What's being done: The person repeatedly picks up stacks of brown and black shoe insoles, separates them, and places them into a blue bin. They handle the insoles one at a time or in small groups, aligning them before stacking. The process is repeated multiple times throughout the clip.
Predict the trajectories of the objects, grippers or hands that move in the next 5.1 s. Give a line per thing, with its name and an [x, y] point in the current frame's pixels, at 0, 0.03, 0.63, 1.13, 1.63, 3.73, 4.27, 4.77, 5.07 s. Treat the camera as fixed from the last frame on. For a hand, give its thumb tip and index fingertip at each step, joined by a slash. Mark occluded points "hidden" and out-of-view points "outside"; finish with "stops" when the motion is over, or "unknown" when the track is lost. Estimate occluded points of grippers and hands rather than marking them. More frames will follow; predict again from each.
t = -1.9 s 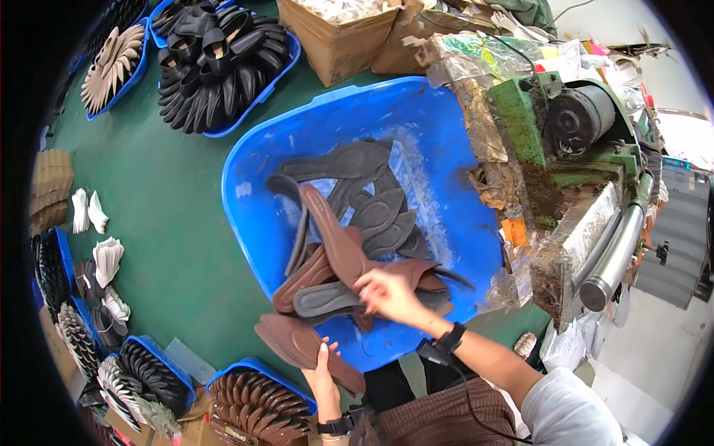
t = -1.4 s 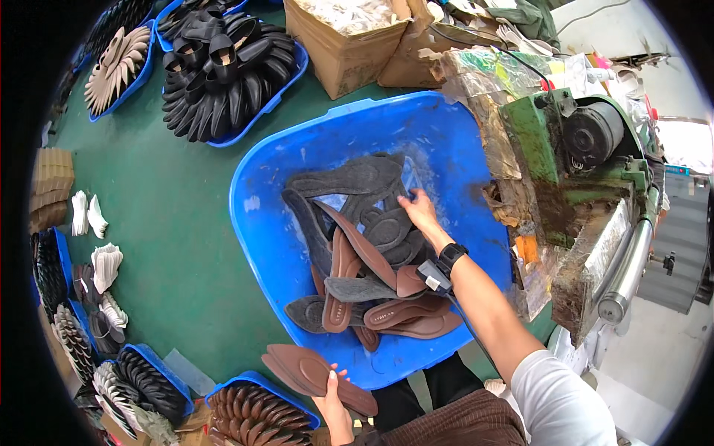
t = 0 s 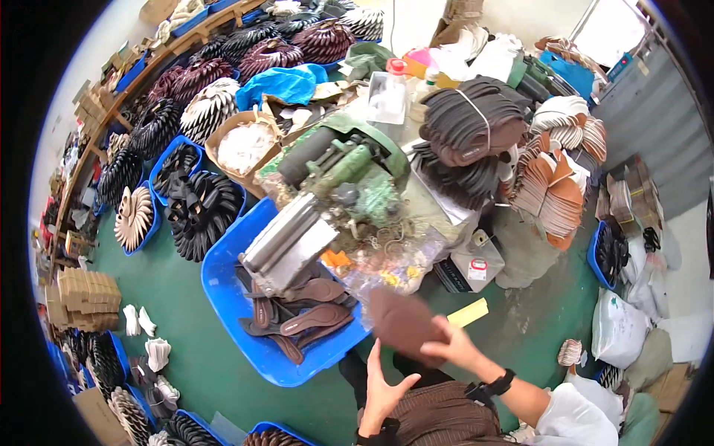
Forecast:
small stack of brown insoles: [406, 323] [429, 306] [450, 231] [432, 231] [433, 219] [432, 213] stops
blue plastic bin: [284, 301] [284, 301] [284, 301] [289, 298] [275, 319] [425, 422] stops
thick stack of brown insoles: [482, 103] [482, 103] [482, 103] [482, 103] [482, 103] [482, 103] [482, 103] [495, 105] [510, 75]
bundle of black and brown insoles: [466, 130] [466, 130] [466, 130] [466, 130] [466, 130] [466, 130] [463, 131] [475, 105] [480, 70]
white elastic band: [477, 114] [477, 114] [477, 114] [477, 114] [477, 114] [477, 114] [477, 114] [482, 134] [517, 125]
left hand: [415, 376]/[389, 351] [412, 376]/[383, 351] [330, 363]/[335, 369] [337, 360]/[338, 367] [325, 370]/[326, 369] [374, 417]/[366, 412] [487, 176]/[461, 125] [474, 121]/[453, 70] [500, 115]/[441, 60]
right hand: [423, 349]/[422, 324] [436, 333]/[437, 311] [449, 211]/[456, 198] [457, 247]/[461, 226] [461, 249]/[461, 220] [480, 267]/[475, 254] [490, 153]/[485, 156] [495, 136]/[490, 129] [530, 130]/[527, 88]

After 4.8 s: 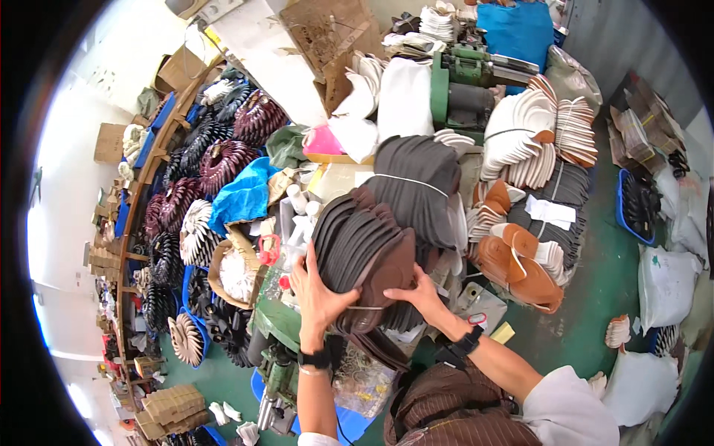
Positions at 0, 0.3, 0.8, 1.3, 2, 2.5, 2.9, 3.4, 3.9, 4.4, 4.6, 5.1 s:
thick stack of brown insoles: [382, 240] [339, 267] [309, 336] [315, 360] [412, 297] [531, 226] [439, 298] [296, 428] outside outside outside outside
bundle of black and brown insoles: [353, 263] [297, 299] [286, 371] [290, 388] [376, 374] [380, 286] [369, 308] stops
white elastic band: [366, 308] [357, 361] [371, 404] [385, 416] [448, 369] [414, 344] [389, 325] [363, 303] stops
left hand: [355, 291]/[305, 243] [339, 349]/[261, 310] [356, 405]/[318, 374] [361, 419]/[325, 390] [411, 418]/[349, 372] [395, 324]/[333, 296] [350, 349]/[350, 300] [354, 432]/[304, 414] outside outside outside outside
right hand: [387, 293]/[393, 262] [376, 358]/[387, 248] [391, 404]/[322, 335] [380, 422]/[323, 344] [435, 306]/[421, 268] [583, 221]/[546, 189] [499, 309]/[467, 277] [321, 443]/[301, 405] outside outside outside [329, 432]/[324, 418]

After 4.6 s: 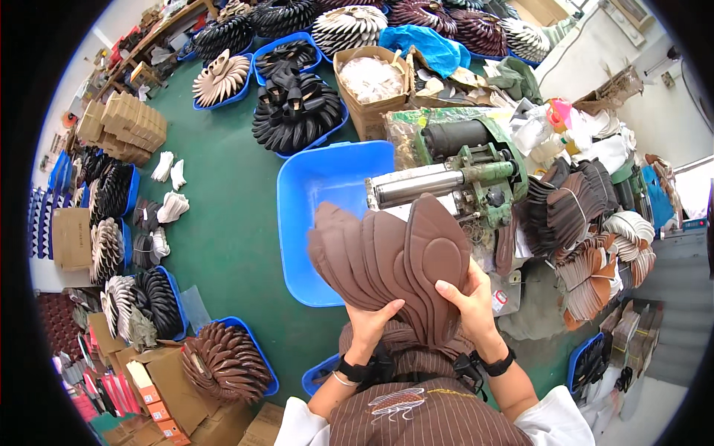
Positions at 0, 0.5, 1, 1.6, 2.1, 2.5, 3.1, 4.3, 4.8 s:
thick stack of brown insoles: [390, 265] [307, 275] [322, 284] [347, 275] [369, 255] [312, 275] [341, 279] [375, 261] [313, 282]
brown insole: hidden [429, 257] [363, 204] stops
brown insole: hidden [445, 267] [429, 252] [415, 199] [401, 233] [392, 257] [392, 257] hidden hidden
brown insole: hidden hidden hidden hidden hidden [422, 240] [404, 174] hidden hidden
brown insole: hidden hidden hidden hidden hidden hidden hidden [437, 247] [454, 222]
left hand: [399, 299]/[370, 270] [302, 289]/[289, 272] [316, 299]/[304, 277] [357, 294]/[333, 270] [368, 279]/[339, 259] [316, 280]/[298, 264] [347, 294]/[332, 274] [359, 282]/[332, 259] [309, 289]/[301, 271]
right hand: [437, 285]/[445, 252] [449, 269]/[455, 250] [434, 256]/[440, 237] [409, 248]/[404, 243] [415, 279]/[427, 244] [434, 259]/[441, 243] [428, 271]/[428, 257] [430, 284]/[444, 247] [442, 257]/[455, 232]

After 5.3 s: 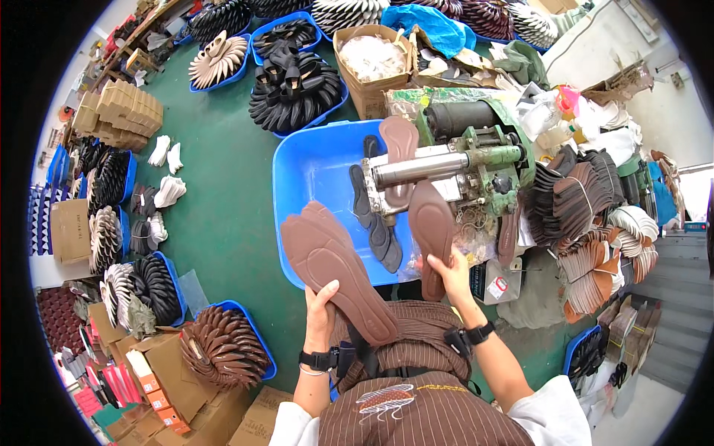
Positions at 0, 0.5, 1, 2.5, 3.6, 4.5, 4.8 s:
thick stack of brown insoles: [335, 271] [365, 246] [343, 261] [361, 271] [361, 266] [374, 263] [369, 257]
brown insole: [431, 234] [400, 143] hidden hidden hidden hidden hidden
brown insole: hidden hidden hidden hidden hidden [425, 220] [398, 143]
left hand: [334, 283]/[325, 260] [371, 280]/[341, 241] [351, 278]/[345, 248] [371, 294]/[369, 263] [369, 283]/[368, 258] [387, 272]/[383, 254] [384, 272]/[388, 254]
right hand: [431, 253]/[430, 239] [390, 286]/[402, 246] [429, 267]/[445, 233] [432, 234]/[433, 227] [435, 230]/[435, 224] [428, 231]/[428, 229] [442, 232]/[443, 232]

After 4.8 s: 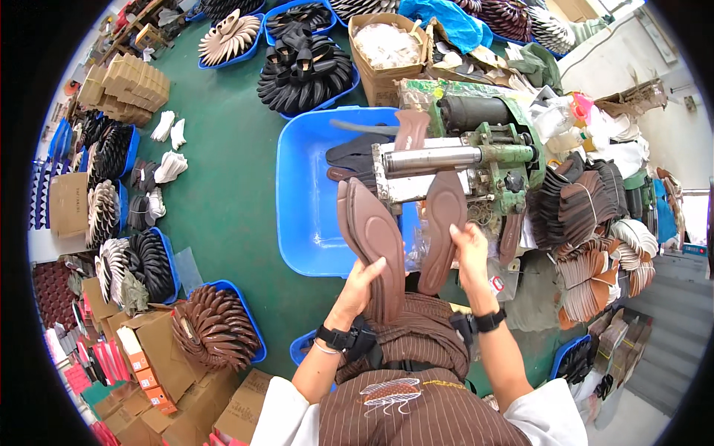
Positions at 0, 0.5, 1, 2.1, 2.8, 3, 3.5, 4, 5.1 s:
bundle of black and brown insoles: [576, 203] [576, 203] [576, 203] [576, 203] [576, 203] [576, 203] [576, 203] [588, 230] [543, 234]
brown insole: [443, 227] [439, 204] hidden hidden hidden hidden hidden hidden hidden
brown insole: hidden hidden hidden [401, 249] [525, 248] [516, 223] [513, 219] stops
white elastic band: [587, 198] [587, 198] [587, 198] [587, 198] [587, 198] [587, 198] [587, 198] [577, 246] [566, 259]
left hand: [387, 262]/[392, 243] [382, 255]/[392, 244] [375, 251]/[391, 243] [396, 253]/[410, 252] [392, 243]/[391, 226] [401, 247]/[397, 229] [525, 230]/[524, 212] [593, 250]/[610, 195] [528, 270]/[491, 236]
right hand: [449, 226]/[449, 226] [442, 218]/[442, 213] [434, 216]/[432, 216] [406, 267]/[401, 253] [522, 256]/[524, 256] [518, 232]/[520, 233] [584, 221]/[588, 231] [601, 239]/[593, 218] [581, 258]/[587, 245]

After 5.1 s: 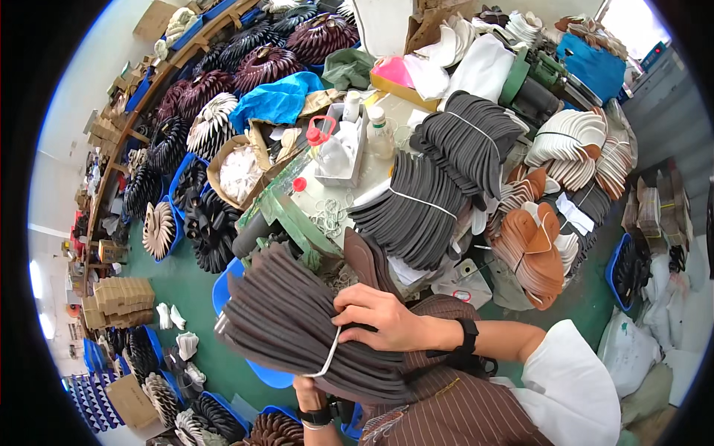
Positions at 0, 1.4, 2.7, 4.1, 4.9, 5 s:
bundle of black and brown insoles: [312, 329] [286, 397] [256, 399] [254, 395] [263, 390] [265, 393]
white elastic band: [331, 350] [403, 191] stops
left hand: [308, 371]/[300, 340] [303, 420]/[300, 393] [256, 422]/[269, 395] [247, 415]/[255, 392] [265, 414]/[262, 387] [269, 414]/[265, 387]
right hand: [344, 342]/[345, 324] [292, 376]/[287, 367] [266, 383]/[264, 377] [261, 338]/[264, 335] [281, 368]/[280, 373] [286, 359]/[287, 365]

